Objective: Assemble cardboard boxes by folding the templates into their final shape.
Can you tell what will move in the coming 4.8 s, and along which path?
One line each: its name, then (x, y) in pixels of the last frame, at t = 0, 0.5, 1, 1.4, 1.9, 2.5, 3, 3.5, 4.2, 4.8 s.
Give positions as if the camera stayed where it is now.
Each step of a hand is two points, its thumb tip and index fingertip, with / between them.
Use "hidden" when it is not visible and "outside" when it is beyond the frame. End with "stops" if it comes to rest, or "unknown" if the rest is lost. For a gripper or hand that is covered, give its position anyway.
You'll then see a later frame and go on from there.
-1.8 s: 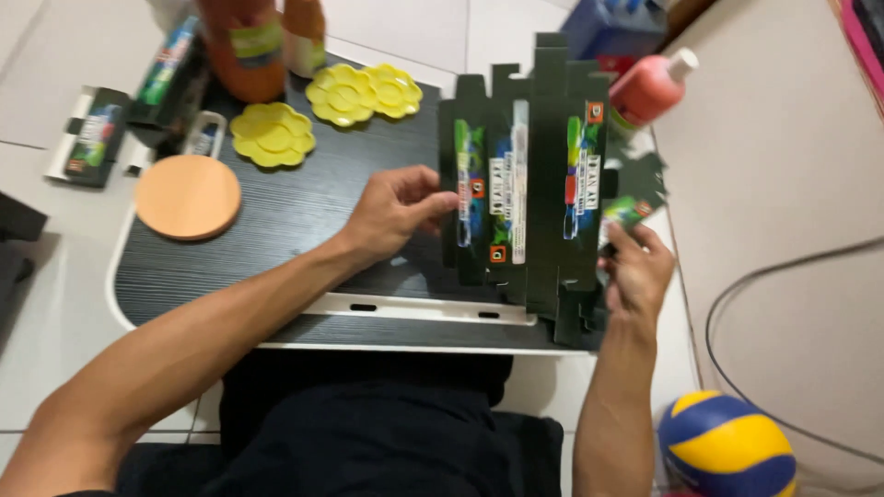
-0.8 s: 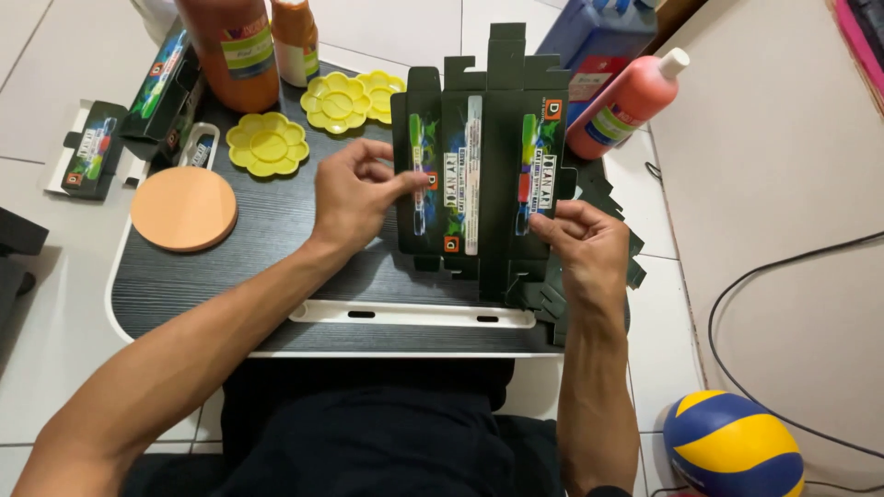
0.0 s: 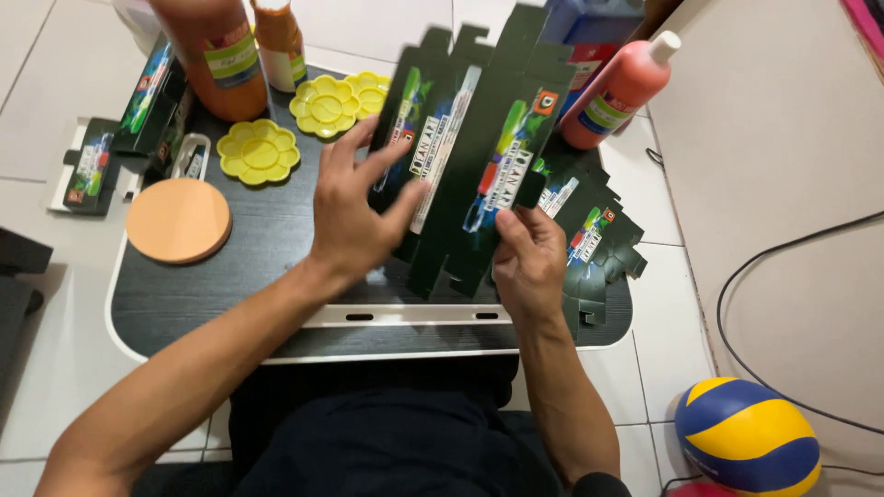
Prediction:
dark green printed box template with white back: (467, 155) (461, 134) (446, 122) (349, 83) (370, 73) (418, 127) (413, 143) (376, 222) (366, 199) (368, 193)
dark green printed box template with white back: hidden hidden (485, 151) (604, 166) (566, 211) stops
left hand: (426, 180)/(407, 139) (467, 242)/(446, 170) (395, 196)/(419, 165) (272, 102)/(275, 79) (290, 110)/(296, 85) (323, 130)/(319, 96) (417, 212)/(414, 217) (362, 274)/(351, 285) (359, 268)/(349, 256) (380, 250)/(364, 250)
right hand: (505, 211)/(493, 195) (471, 222)/(465, 175) (469, 205)/(465, 183) (630, 233)/(638, 215) (497, 258)/(526, 215) (466, 142)/(478, 117) (449, 167)/(473, 156) (448, 260)/(479, 207) (410, 260)/(418, 252) (406, 239)/(408, 241)

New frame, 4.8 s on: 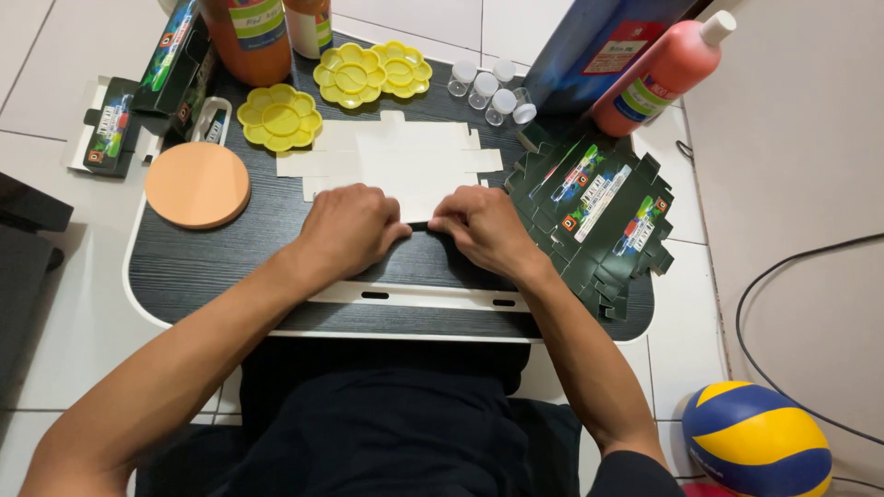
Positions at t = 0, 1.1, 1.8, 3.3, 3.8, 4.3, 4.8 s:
left hand: (402, 230)/(386, 228) (372, 242)/(343, 200) (407, 224)/(399, 220) (367, 219)/(354, 204) (395, 236)/(385, 216) (390, 217)/(381, 195) (387, 202)/(394, 193)
right hand: (430, 220)/(431, 222) (450, 229)/(458, 199) (427, 227)/(437, 201) (456, 208)/(465, 214) (462, 222)/(454, 203) (450, 210)/(453, 197) (438, 197)/(435, 186)

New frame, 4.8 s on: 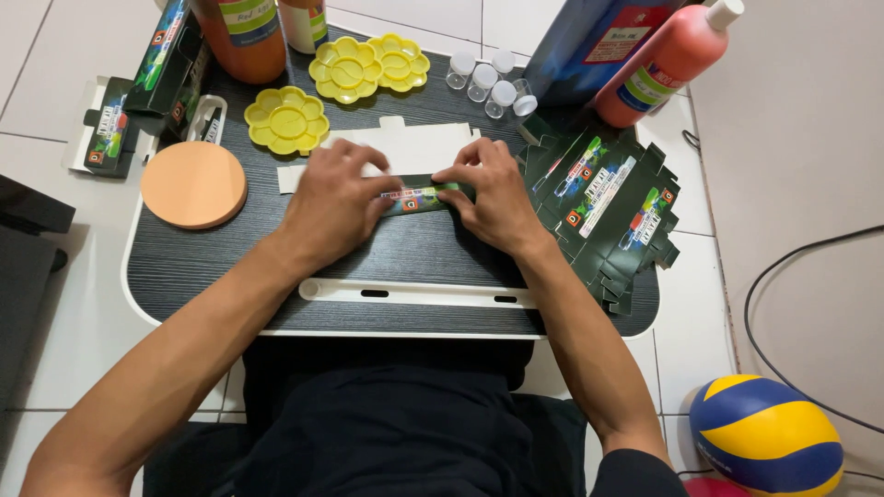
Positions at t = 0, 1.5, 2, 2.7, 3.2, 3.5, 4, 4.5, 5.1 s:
dark green printed box template with white back: (401, 168) (401, 167) (413, 169) (404, 177) (415, 181) (420, 166) (394, 165) stops
yellow flower-shaped paint palette: (286, 120) (286, 120) (286, 120) (316, 113) (417, 69) (424, 71) stops
left hand: (388, 199)/(395, 189) (387, 197)/(384, 208) (388, 197)/(388, 199) (345, 143)/(299, 90) (451, 102)/(418, 33) (422, 226)/(421, 194) (371, 221)/(370, 217) (353, 218)/(334, 219) (370, 215)/(343, 197)
right hand: (440, 192)/(437, 181) (434, 194)/(438, 205) (445, 193)/(452, 204) (446, 208)/(451, 211) (450, 210)/(451, 213) (443, 202)/(450, 206) (443, 215)/(440, 209) (462, 207)/(461, 207) (457, 206)/(470, 213)

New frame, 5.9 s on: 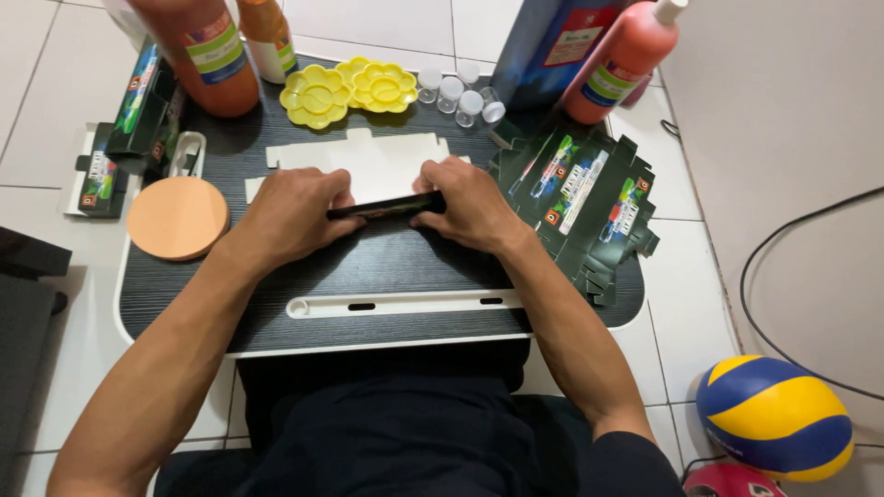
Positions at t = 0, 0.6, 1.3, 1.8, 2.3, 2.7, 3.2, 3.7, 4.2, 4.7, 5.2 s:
dark green printed box template with white back: (373, 175) (371, 178) (359, 181) (355, 179) (357, 179) (359, 182) (361, 187) (363, 182) (360, 177) (364, 167) (372, 151)
left hand: (357, 224)/(337, 208) (342, 211)/(329, 146) (384, 212)/(379, 196) (381, 200)/(378, 202) (377, 198)/(376, 205) (374, 199)/(375, 206) (362, 198)/(364, 204) (354, 187)/(350, 202) (351, 179)/(333, 193) (333, 170)/(317, 183) (332, 169)/(316, 174)
right hand: (413, 222)/(430, 194) (412, 184)/(433, 130) (397, 199)/(401, 186) (395, 198)/(392, 198) (397, 197)/(403, 204) (398, 202)/(407, 209) (398, 202)/(402, 207) (417, 191)/(415, 196) (429, 174)/(423, 182) (447, 156)/(437, 165) (463, 142)/(457, 150)

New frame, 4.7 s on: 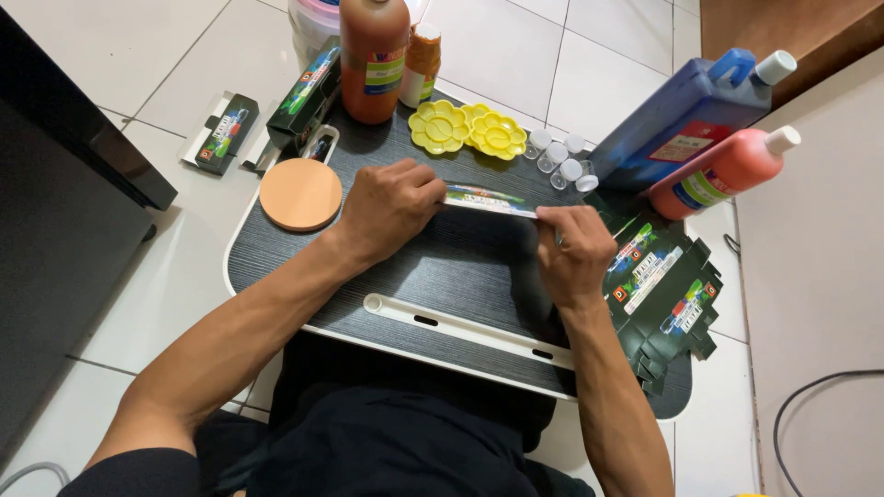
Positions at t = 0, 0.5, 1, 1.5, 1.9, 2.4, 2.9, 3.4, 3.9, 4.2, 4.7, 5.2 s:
dark green printed box template with white back: (472, 200) (486, 188) (497, 185) (506, 166) (512, 169) (521, 206) (475, 205) (471, 209) (476, 198) (468, 206) (469, 206) (466, 196)
left hand: (446, 194)/(430, 202) (446, 193)/(433, 194) (474, 226)/(457, 144) (477, 223)/(460, 126) (507, 243)/(530, 207) (481, 258)/(505, 229) (465, 245)/(465, 240) (462, 247)/(463, 240) (452, 237)/(458, 235) (448, 248)/(451, 238) (461, 231)/(456, 224) (456, 221)/(455, 189)
right hand: (546, 211)/(535, 217) (566, 204)/(560, 209) (566, 195)/(560, 204) (587, 203)/(614, 191) (553, 239)/(545, 176) (548, 204)/(541, 216) (527, 227)/(547, 195) (488, 266)/(488, 250) (505, 243)/(495, 244) (499, 239)/(491, 245) (498, 229)/(497, 227) (492, 223)/(497, 213)

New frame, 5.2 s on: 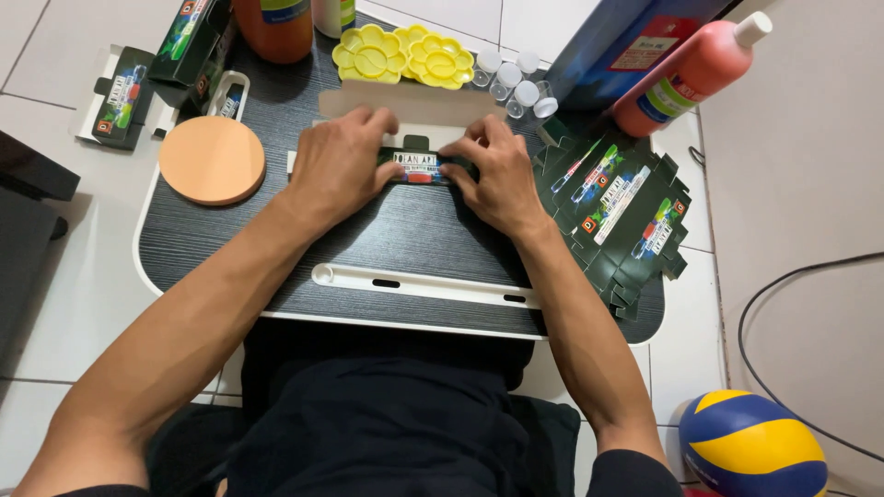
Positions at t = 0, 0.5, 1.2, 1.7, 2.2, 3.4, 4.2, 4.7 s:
left hand: (402, 169)/(395, 132) (409, 182)/(398, 172) (358, 187)/(396, 171) (338, 186)/(396, 172) (330, 182)/(397, 170) (415, 193)/(404, 139) (441, 170)/(435, 157) (446, 164)/(427, 162)
right hand: (442, 166)/(446, 154) (421, 182)/(441, 159) (461, 190)/(462, 167) (478, 193)/(476, 162) (485, 191)/(475, 162) (483, 190)/(479, 160) (462, 173)/(462, 158) (459, 171)/(457, 166)

